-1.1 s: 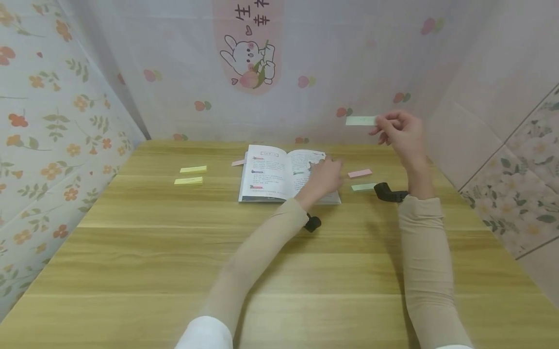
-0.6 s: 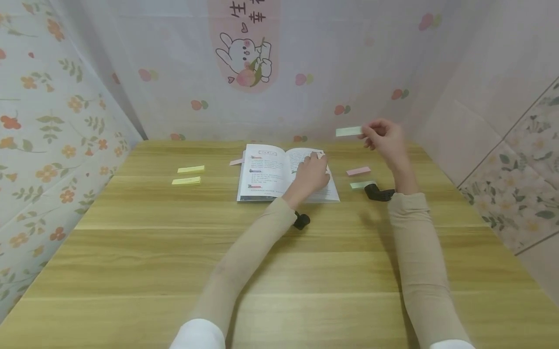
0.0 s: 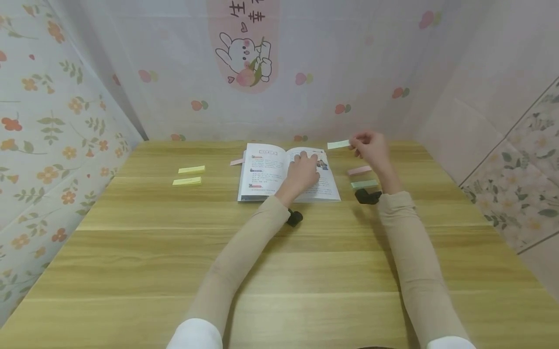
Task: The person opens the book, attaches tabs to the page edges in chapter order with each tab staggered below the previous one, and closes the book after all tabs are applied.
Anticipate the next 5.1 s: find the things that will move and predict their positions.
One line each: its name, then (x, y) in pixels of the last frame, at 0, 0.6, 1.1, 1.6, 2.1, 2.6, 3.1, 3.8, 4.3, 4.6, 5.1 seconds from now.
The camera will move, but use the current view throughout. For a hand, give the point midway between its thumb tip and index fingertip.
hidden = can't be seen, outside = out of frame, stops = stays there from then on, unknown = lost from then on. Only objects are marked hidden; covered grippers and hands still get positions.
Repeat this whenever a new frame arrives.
single green sticky tab: (339, 144) (336, 156) (333, 162) (333, 164) stops
right hand: (355, 140) (350, 151) (347, 157) (346, 159) (346, 160) (347, 155) (334, 165) (333, 170) (336, 175) (337, 171) (334, 164)

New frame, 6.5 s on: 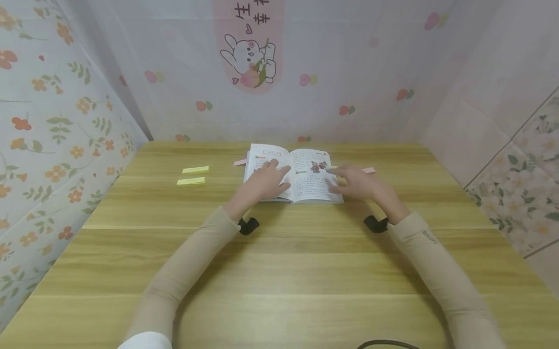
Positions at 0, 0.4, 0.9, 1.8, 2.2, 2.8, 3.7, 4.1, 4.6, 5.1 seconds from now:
single green sticky tab: (338, 169) (338, 169) (338, 169) (339, 173) (338, 174) (340, 152) (318, 126) (303, 129) (286, 123) (272, 126)
left hand: (293, 176) (283, 184) (277, 193) (277, 193) (277, 194) (277, 194) (277, 183) (284, 162) (287, 150) (277, 154)
right hand: (332, 180) (332, 194) (331, 193) (330, 202) (328, 198) (323, 179) (311, 166) (302, 166) (295, 170) (292, 174)

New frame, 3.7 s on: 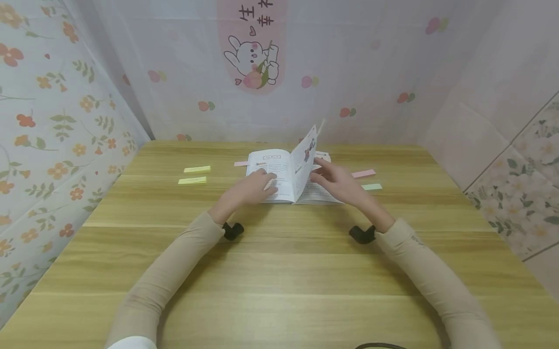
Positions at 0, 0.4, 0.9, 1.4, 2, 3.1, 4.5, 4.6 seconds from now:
single green sticky tab: (321, 127) (305, 130) (289, 124) (275, 127) (255, 139) (241, 166) (239, 171) (239, 171)
left hand: (279, 183) (286, 163) (289, 151) (279, 155) (267, 165) (258, 189) (269, 190) (269, 190)
right hand: (313, 167) (304, 167) (296, 171) (293, 175) (290, 177) (286, 182) (284, 175) (284, 172)

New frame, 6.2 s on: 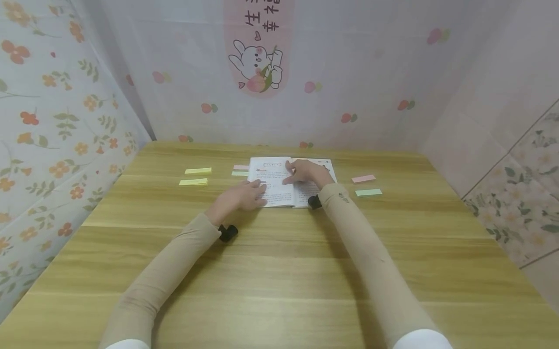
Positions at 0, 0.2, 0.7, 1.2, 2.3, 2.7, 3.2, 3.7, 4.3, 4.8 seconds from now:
right hand: (287, 173) (287, 175) (286, 181) (288, 190) (293, 194) stops

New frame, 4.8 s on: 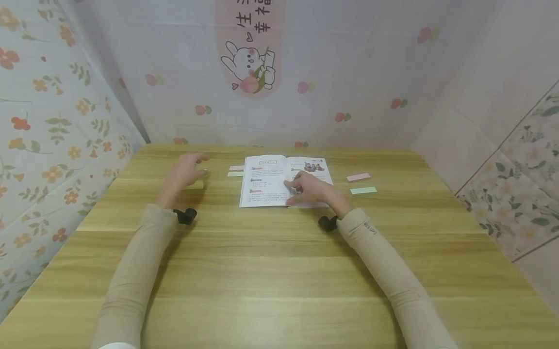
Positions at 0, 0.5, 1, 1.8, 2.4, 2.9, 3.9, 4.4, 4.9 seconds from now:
yellow sticky tab pad: (193, 173) (193, 173) (193, 173) (191, 171) (195, 162) (205, 152) (246, 151) (265, 157) (270, 162)
left hand: (210, 165) (193, 170) (188, 174) (185, 175) (189, 168) (200, 156) (240, 156) (259, 162) (266, 166)
right hand: (288, 193) (288, 193) (288, 193) (288, 192) (289, 190) (294, 179) (295, 156) (291, 157) (288, 163)

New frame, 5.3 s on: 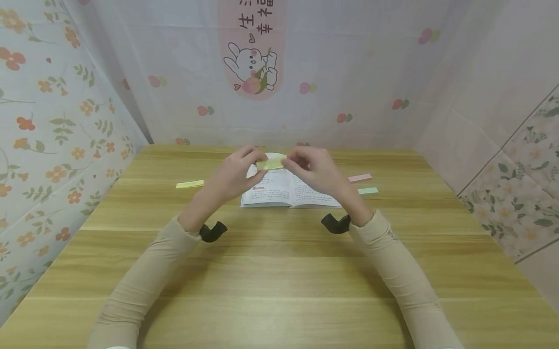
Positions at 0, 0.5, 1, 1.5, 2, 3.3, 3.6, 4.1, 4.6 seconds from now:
yellow sticky tab pad: (271, 165) (269, 166) (270, 162) (278, 158) (292, 160) (356, 186) (363, 188) (373, 196) (374, 202)
single yellow sticky tab: hidden hidden (273, 159) (288, 142) (318, 126) (367, 116) (369, 116) (376, 115) (377, 115)
left hand: (267, 167) (268, 168) (267, 165) (271, 162) (285, 164) (351, 188) (360, 190) (369, 197) (370, 202)
right hand: (287, 165) (283, 170) (290, 162) (310, 146) (340, 132) (387, 124) (388, 123) (395, 122) (397, 122)

